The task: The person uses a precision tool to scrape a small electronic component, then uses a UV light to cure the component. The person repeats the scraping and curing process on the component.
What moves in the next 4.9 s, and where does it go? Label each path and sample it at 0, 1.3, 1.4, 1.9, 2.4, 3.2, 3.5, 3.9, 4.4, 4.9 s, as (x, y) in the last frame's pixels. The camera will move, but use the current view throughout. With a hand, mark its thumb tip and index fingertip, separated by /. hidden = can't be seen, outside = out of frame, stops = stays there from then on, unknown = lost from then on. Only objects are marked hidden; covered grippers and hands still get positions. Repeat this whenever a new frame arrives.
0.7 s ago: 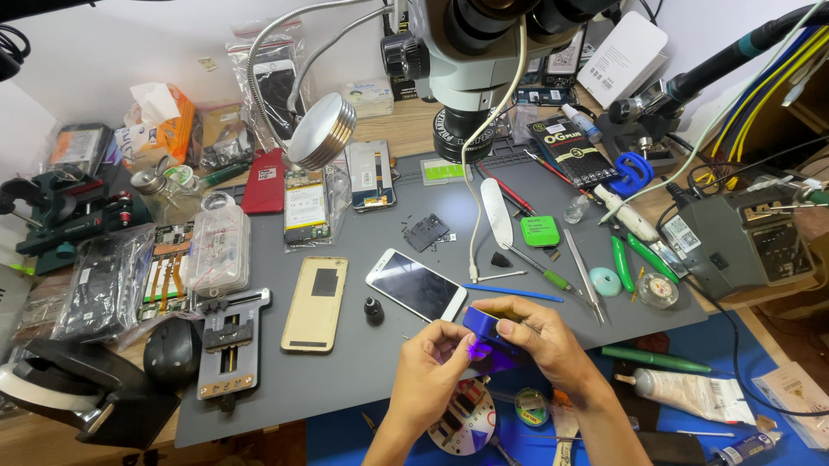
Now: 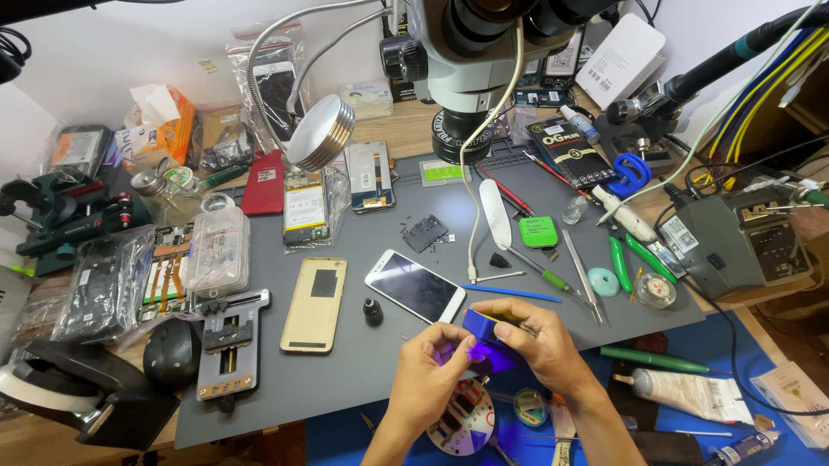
blue and yellow UV lamp: (492, 331) (551, 322) stops
small electronic component: (474, 347) (437, 320) (434, 319) (440, 320) (443, 321) (447, 323) (442, 320) (377, 246) (354, 212) (360, 218)
left hand: (474, 339)/(475, 346) (426, 316)/(431, 319) (422, 315)/(429, 318) (429, 317)/(437, 324) (430, 319)/(440, 322) (440, 322)/(446, 323) (433, 319)/(437, 321) (359, 246)/(375, 252) (338, 216)/(354, 220) (346, 222)/(353, 219)
right hand: (495, 326)/(474, 310) (444, 318)/(435, 320) (443, 320)/(433, 316) (450, 321)/(445, 318) (452, 321)/(449, 319) (454, 322)/(448, 326) (453, 317)/(449, 320) (392, 246)/(388, 248) (369, 213)/(365, 209) (373, 219)/(370, 215)

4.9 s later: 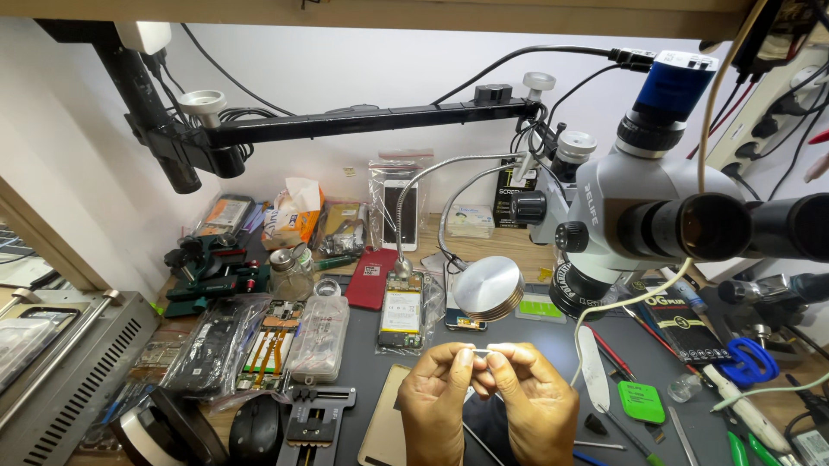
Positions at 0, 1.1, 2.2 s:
small electronic component: (481, 352) (533, 448) hidden
left hand: (468, 354)/(473, 351) (527, 464)/(530, 459) outside
right hand: (494, 357)/(490, 352) (545, 450)/(538, 449) outside

